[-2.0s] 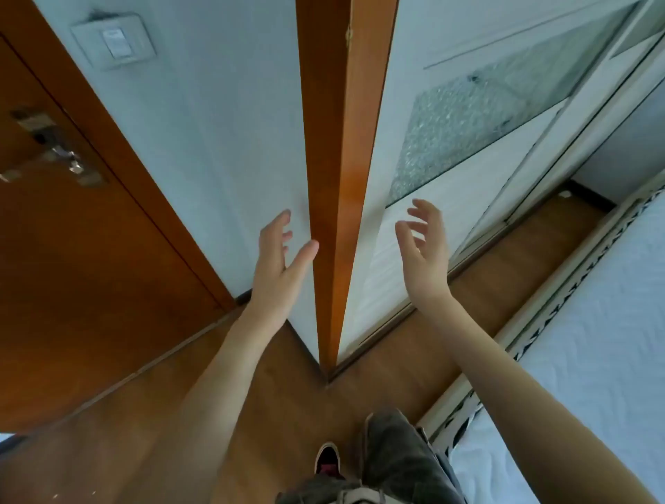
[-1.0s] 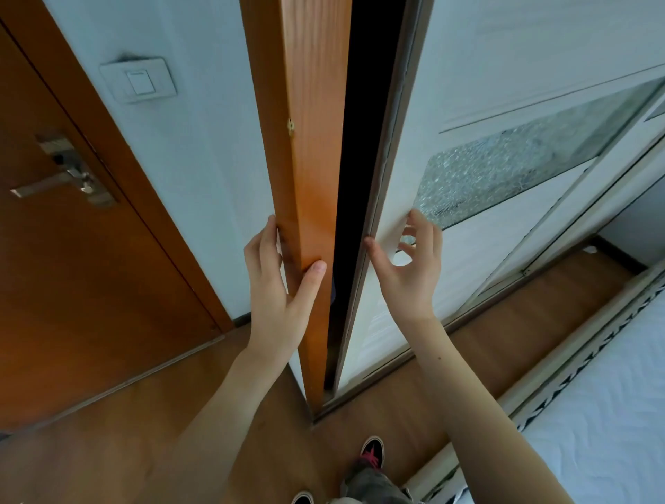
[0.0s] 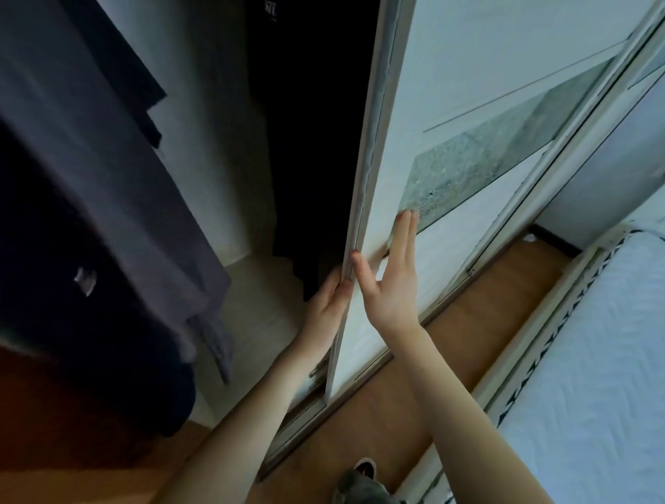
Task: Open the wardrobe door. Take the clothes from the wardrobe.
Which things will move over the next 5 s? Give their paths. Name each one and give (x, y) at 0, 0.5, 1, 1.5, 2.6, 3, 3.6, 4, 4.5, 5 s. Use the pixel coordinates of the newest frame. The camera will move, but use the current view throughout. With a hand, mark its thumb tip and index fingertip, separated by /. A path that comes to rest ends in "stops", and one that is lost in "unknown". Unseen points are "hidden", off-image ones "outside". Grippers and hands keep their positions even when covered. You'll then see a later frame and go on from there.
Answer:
white sliding wardrobe door: (499, 146) (561, 105) (591, 80) (599, 79) hidden hidden hidden hidden hidden hidden
navy shorts on a purple hanger: (73, 301) (73, 301) (73, 301) (73, 301) (73, 301) outside outside (36, 255) (273, 468) outside
gray-purple T-shirt on a blue hanger: (109, 187) (109, 187) (109, 187) (109, 187) (109, 187) (79, 110) (173, 79) (273, 145) (357, 307) (303, 477)
left hand: (351, 280)/(357, 255) (433, 221)/(438, 204) (480, 188)/(489, 185) (478, 191)/(476, 193) outside outside outside outside (316, 466)/(339, 451) outside
right hand: (356, 248)/(406, 215) (446, 189)/(479, 169) (496, 157)/(524, 139) (497, 159)/(523, 144) outside outside outside outside (324, 304)/(343, 307) outside

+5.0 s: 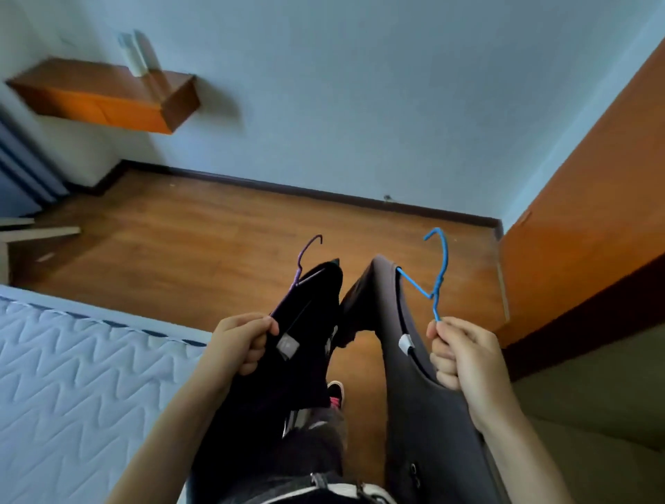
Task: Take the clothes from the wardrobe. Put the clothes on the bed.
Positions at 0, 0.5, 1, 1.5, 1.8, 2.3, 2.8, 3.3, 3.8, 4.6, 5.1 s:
navy shorts on a purple hanger: (275, 379) (270, 237) (275, 165) (227, 151) (156, 129) (67, 111) outside outside outside outside outside
gray-purple T-shirt on a blue hanger: (426, 410) (380, 251) (345, 176) (274, 149) (216, 131) (122, 130) (24, 148) outside outside outside outside
left hand: (268, 320)/(273, 332) (260, 188)/(268, 191) (253, 145)/(264, 144) (211, 151)/(221, 141) (142, 119)/(151, 120) (52, 118)/(61, 114) outside outside outside outside outside
right hand: (437, 325)/(432, 342) (390, 170)/(387, 176) (321, 102)/(327, 109) (239, 91)/(246, 93) (183, 73)/(191, 76) (63, 67)/(71, 68) outside outside outside outside outside

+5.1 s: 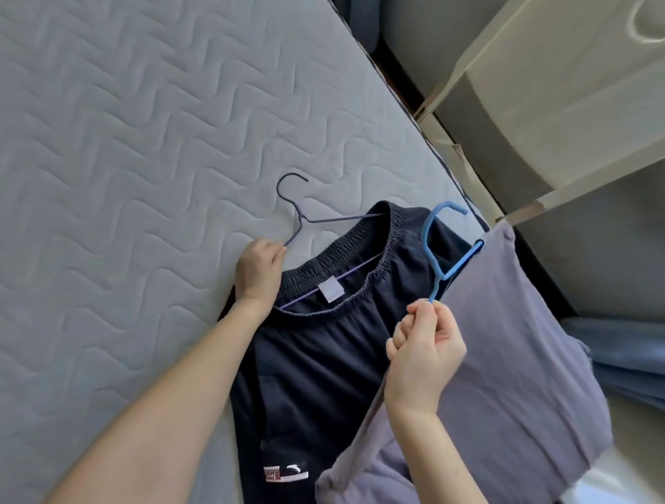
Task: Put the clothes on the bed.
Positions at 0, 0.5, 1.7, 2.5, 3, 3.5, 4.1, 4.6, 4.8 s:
navy shorts on a purple hanger: (327, 364) (336, 363) (408, 369) stops
gray-purple T-shirt on a blue hanger: (509, 395) (534, 424) hidden hidden outside outside (59, 494) outside outside
right hand: (416, 309)/(416, 327) (464, 319)/(458, 334) unknown

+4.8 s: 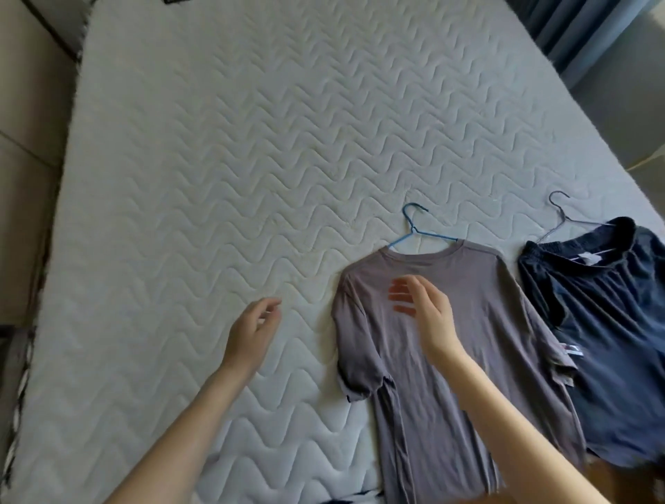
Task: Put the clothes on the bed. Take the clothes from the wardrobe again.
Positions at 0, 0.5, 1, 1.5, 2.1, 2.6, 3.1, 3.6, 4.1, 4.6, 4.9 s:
left hand: (278, 313)/(284, 307) outside unknown
right hand: (408, 282)/(391, 287) outside outside outside outside outside outside unknown

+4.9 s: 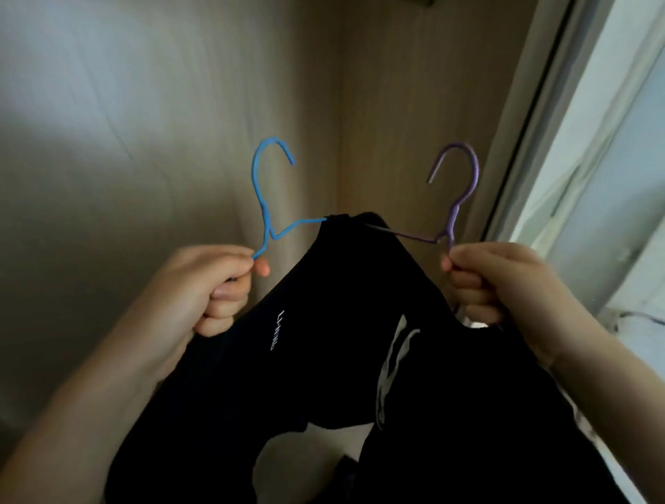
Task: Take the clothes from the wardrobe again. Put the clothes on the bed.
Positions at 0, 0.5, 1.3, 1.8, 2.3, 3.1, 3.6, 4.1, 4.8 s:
black Li-Ning T-shirt on a blue hanger: (239, 385) (379, 460) hidden hidden hidden outside outside outside outside
black drawstring pants on a purple hanger: (457, 395) outside hidden hidden hidden hidden hidden outside outside
left hand: (245, 261)/(266, 274) (486, 424)/(487, 447) unknown
right hand: (448, 254)/(447, 269) outside unknown

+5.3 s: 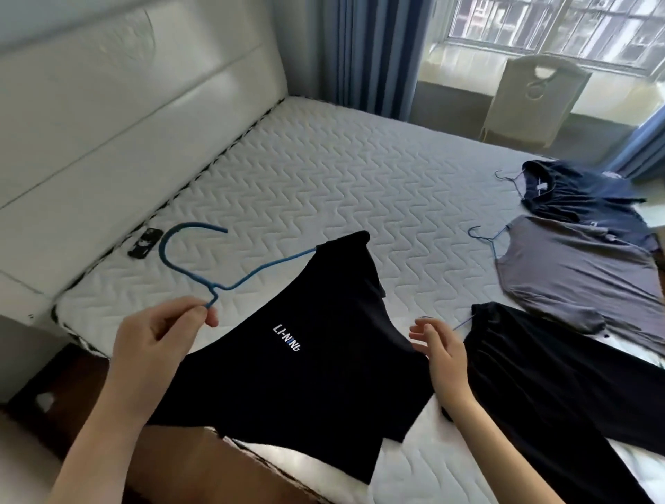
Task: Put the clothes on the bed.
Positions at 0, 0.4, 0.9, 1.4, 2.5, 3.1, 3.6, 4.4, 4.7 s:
black Li-Ning T-shirt on a blue hanger: (312, 369) (236, 471) outside (337, 402) (348, 368) (334, 376) stops
left hand: (199, 311)/(217, 318) outside outside (329, 307)/(324, 316) (356, 285)/(356, 284) (368, 283)/(371, 281) outside outside outside
right hand: (428, 327)/(414, 324) (417, 384)/(401, 382) (444, 441)/(428, 441) (420, 355)/(412, 352) (412, 338)/(413, 326) (443, 328)/(434, 321) outside outside outside

